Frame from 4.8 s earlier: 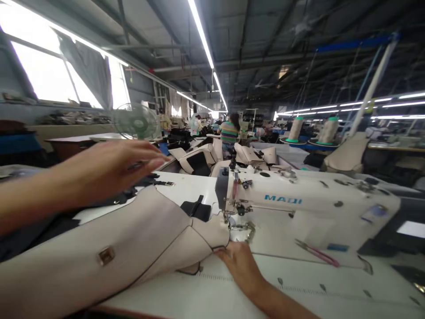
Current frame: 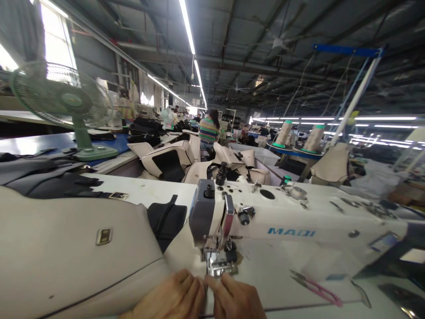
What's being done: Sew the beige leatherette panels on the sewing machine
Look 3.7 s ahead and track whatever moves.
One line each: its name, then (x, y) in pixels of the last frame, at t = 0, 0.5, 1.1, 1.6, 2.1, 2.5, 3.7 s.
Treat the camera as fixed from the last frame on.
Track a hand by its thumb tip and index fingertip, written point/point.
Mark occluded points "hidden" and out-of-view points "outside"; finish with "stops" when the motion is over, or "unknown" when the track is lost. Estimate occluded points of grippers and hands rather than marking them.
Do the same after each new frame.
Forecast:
beige leatherette bag panel assembly: (90, 253) (99, 242) (112, 229) (123, 231) (124, 233) (129, 225) (124, 227)
left hand: (191, 300)/(199, 293) (187, 273)/(194, 279) (178, 285)/(197, 279) (192, 287)/(197, 285) (191, 279)/(194, 281) (190, 272)/(195, 274) (198, 264)/(191, 267)
right hand: (219, 286)/(206, 281) (207, 271)/(204, 279) (204, 276)/(206, 290) (205, 276)/(202, 287) (207, 269)/(203, 277) (208, 271)/(209, 281) (213, 266)/(213, 271)

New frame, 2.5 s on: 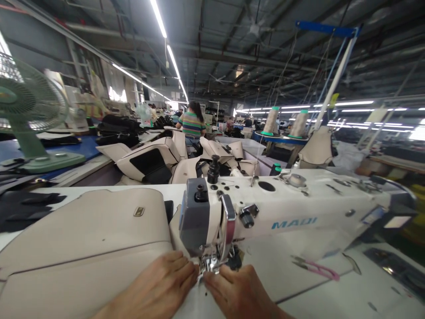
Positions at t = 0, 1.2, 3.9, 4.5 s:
beige leatherette bag panel assembly: (103, 248) (98, 250) outside outside
left hand: (189, 283)/(195, 285) (197, 273)/(190, 278) (148, 301)/(180, 271) outside/(186, 300)
right hand: (209, 280)/(211, 289) (215, 271)/(215, 276) unknown

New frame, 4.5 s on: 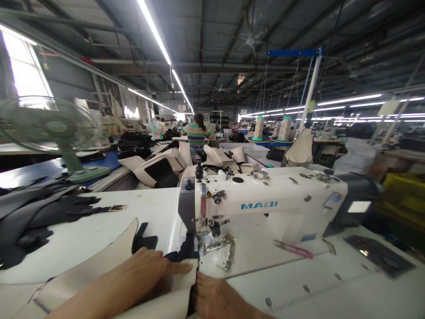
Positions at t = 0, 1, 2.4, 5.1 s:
beige leatherette bag panel assembly: (123, 279) (120, 267) (127, 262) hidden
left hand: (159, 269)/(185, 261) (179, 259)/(191, 258) (180, 251)/(192, 253) unknown
right hand: (191, 297)/(189, 304) (196, 285)/(183, 280) (194, 280)/(182, 271) unknown

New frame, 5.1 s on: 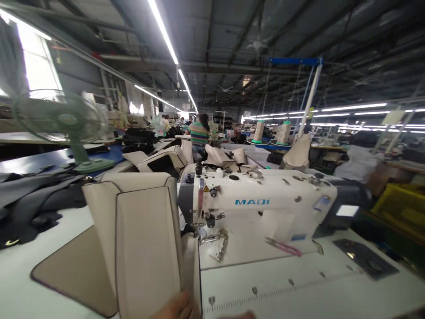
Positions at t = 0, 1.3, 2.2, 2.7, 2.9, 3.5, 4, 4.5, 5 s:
beige leatherette bag panel assembly: hidden (143, 239) (151, 221) (151, 208) (148, 211) (147, 223) (149, 216) (152, 212) (151, 206)

